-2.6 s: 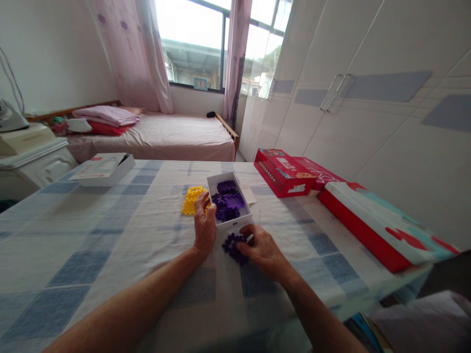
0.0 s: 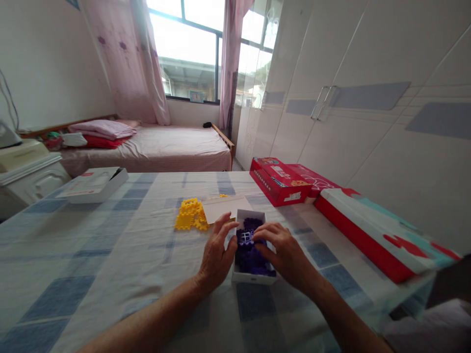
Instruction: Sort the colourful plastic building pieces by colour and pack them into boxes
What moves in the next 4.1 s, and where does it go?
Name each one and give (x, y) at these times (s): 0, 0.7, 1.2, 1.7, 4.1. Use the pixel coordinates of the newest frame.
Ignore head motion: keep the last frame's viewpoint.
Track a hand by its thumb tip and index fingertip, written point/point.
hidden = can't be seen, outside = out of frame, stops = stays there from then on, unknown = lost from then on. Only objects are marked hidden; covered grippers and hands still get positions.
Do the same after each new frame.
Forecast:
white box with a small dark mark: (252, 247) (249, 240) (249, 241) (250, 241) (314, 229)
white card with a small blue picture: (225, 208) (225, 208) (225, 208) (225, 208) (326, 221)
left hand: (233, 237)/(241, 227) (233, 242)/(235, 223) (236, 237)/(238, 225) (207, 206)/(202, 194) unknown
right hand: (255, 244)/(250, 243) (247, 235)/(245, 231) (248, 227)/(245, 222) (275, 219)/(270, 216) (330, 222)/(326, 209)

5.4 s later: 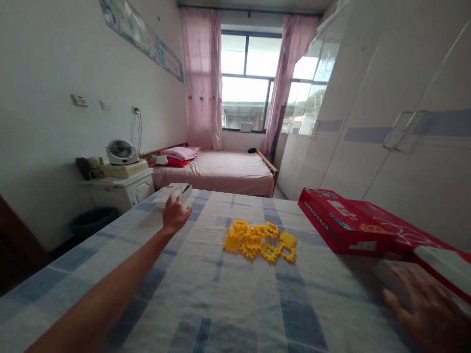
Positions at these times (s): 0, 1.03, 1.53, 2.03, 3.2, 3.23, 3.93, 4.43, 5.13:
white box with a small dark mark: (401, 286) (438, 319) stops
white card with a small blue picture: (419, 282) (463, 318) stops
plain white box: (177, 197) (234, 211) (331, 313) (352, 310) (347, 308) stops
light bulb packaging card: (170, 193) (222, 201) (299, 283) (250, 306) (249, 311) stops
bunch of yellow building pieces: (239, 238) (239, 238) (239, 238) (239, 238) (253, 238) (253, 238) (260, 239) (337, 253) (342, 308)
left hand: (194, 206)/(187, 197) (217, 217)/(209, 200) (294, 317)/(283, 264) (215, 324)/(238, 276) (248, 235)/(248, 226) (247, 235)/(248, 226) (253, 240)/(255, 232) (246, 234)/(251, 229) (250, 240)/(254, 243)
right hand: (380, 290)/(389, 262) (338, 285)/(334, 266) (350, 285)/(339, 269) (355, 272)/(340, 259) (254, 244)/(251, 225) (254, 243)/(251, 225) (257, 240)/(257, 222) (329, 256)/(328, 234) (300, 259)/(296, 237)

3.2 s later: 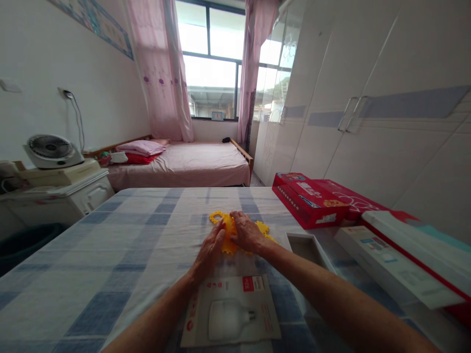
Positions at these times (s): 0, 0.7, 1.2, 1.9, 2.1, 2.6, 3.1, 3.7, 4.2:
bunch of yellow building pieces: (230, 232) (237, 232) (307, 235) (314, 285) stops
bunch of yellow building pieces: (254, 240) (254, 240) (254, 240) (254, 240) (248, 243) (251, 244) (249, 245) (235, 236) (240, 234)
left hand: (223, 230)/(224, 220) (229, 234)/(232, 224) (222, 230)/(228, 222) (226, 235)/(231, 236) (234, 247)/(234, 236) (235, 250)/(234, 234) (234, 249)/(234, 230) (224, 239)/(225, 221) (226, 239)/(227, 217)
right hand: (232, 236)/(227, 218) (234, 232)/(233, 214) (300, 237)/(298, 216) (276, 244)/(271, 223) (259, 241)/(252, 221) (268, 235)/(261, 232) (269, 247)/(266, 239) (244, 243)/(240, 226) (242, 236)/(239, 229)

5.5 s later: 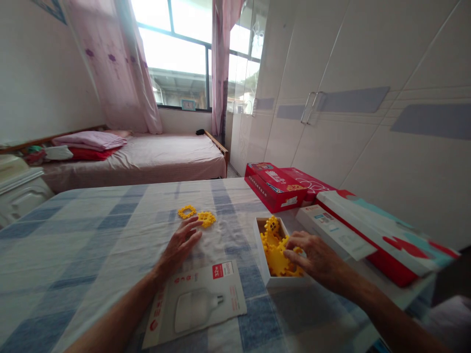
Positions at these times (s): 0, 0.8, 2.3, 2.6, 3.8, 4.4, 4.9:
bunch of yellow building pieces: (278, 250) (272, 245) (276, 241) (278, 253) (276, 252) (268, 232) (268, 232)
small bunch of yellow building pieces: (199, 216) (199, 216) (199, 216) (199, 216) (199, 216) (196, 216) (186, 210)
left hand: (203, 231)/(206, 224) (204, 233)/(206, 227) (205, 235)/(207, 228) (204, 235)/(206, 228) (195, 229)/(198, 222) (186, 228)/(190, 219) (181, 227)/(180, 214)
right hand: (286, 248)/(287, 255) (269, 242)/(259, 234) (282, 214)/(279, 211) (288, 241)/(290, 245) (272, 235)/(267, 225) (203, 223)/(206, 217) (189, 211)/(192, 211)

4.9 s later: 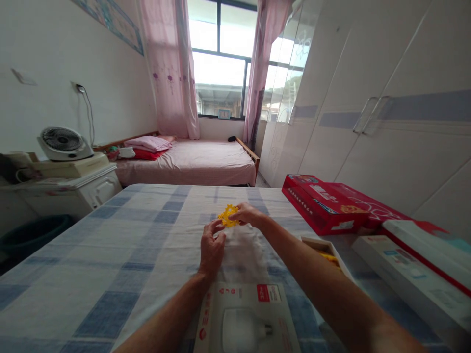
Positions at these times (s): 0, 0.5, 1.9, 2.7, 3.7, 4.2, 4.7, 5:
light bulb packaging card: (246, 323) (246, 323) (246, 323) (249, 330) (241, 336) (331, 280) (285, 238) (285, 241)
small bunch of yellow building pieces: (229, 217) (227, 218) (326, 268) (330, 273) (330, 273) (331, 269) (332, 264) (334, 261)
left hand: (223, 233)/(223, 221) (222, 235)/(219, 219) (234, 240)/(237, 229) (246, 318)/(251, 294) (243, 302)/(245, 281) (312, 271)/(313, 245) (274, 240)/(271, 225) (272, 241)/(269, 228)
right hand: (230, 218)/(232, 218) (224, 220)/(230, 215) (331, 270)/(319, 259) (324, 271)/(313, 251) (328, 266)/(318, 262) (388, 293)/(372, 264) (323, 266)/(315, 252) (345, 251)/(332, 242)

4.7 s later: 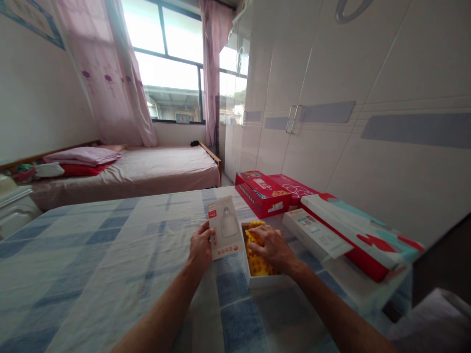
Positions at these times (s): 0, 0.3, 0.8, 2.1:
right hand: (252, 242)/(249, 233) (266, 226)/(260, 221) (259, 230)/(253, 230) (265, 248)/(266, 247)

